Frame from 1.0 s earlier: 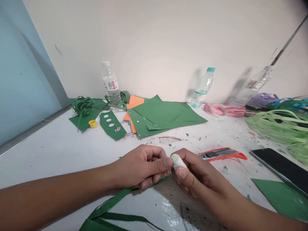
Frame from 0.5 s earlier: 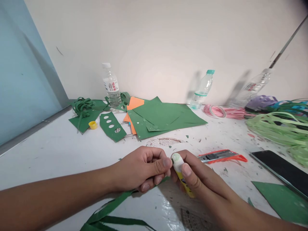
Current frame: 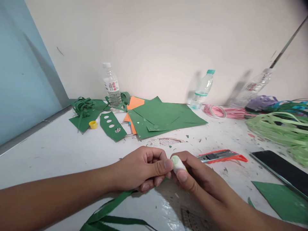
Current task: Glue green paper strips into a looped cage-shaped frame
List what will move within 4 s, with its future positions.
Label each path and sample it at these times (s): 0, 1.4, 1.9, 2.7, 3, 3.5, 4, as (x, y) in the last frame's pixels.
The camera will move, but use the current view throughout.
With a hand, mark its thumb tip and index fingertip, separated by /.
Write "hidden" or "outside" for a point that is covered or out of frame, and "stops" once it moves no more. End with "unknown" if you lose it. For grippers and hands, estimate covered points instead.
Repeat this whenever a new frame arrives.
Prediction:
white and yellow glue stick: (180, 167) (182, 176) (181, 172) (182, 176) stops
bundle of green paper strips: (110, 205) (106, 197) (107, 195) (107, 195) (106, 193) stops
left hand: (181, 165)/(164, 174) (178, 173)/(161, 180) (179, 169)/(161, 178) (178, 176)/(161, 181) (179, 173)/(160, 179) (180, 179)/(162, 181) (179, 172)/(162, 180)
right hand: (176, 169)/(169, 176) (174, 183)/(165, 184) (176, 179)/(166, 178) (174, 182)/(166, 184) (174, 186)/(167, 186) (174, 182)/(167, 186) (173, 183)/(165, 183)

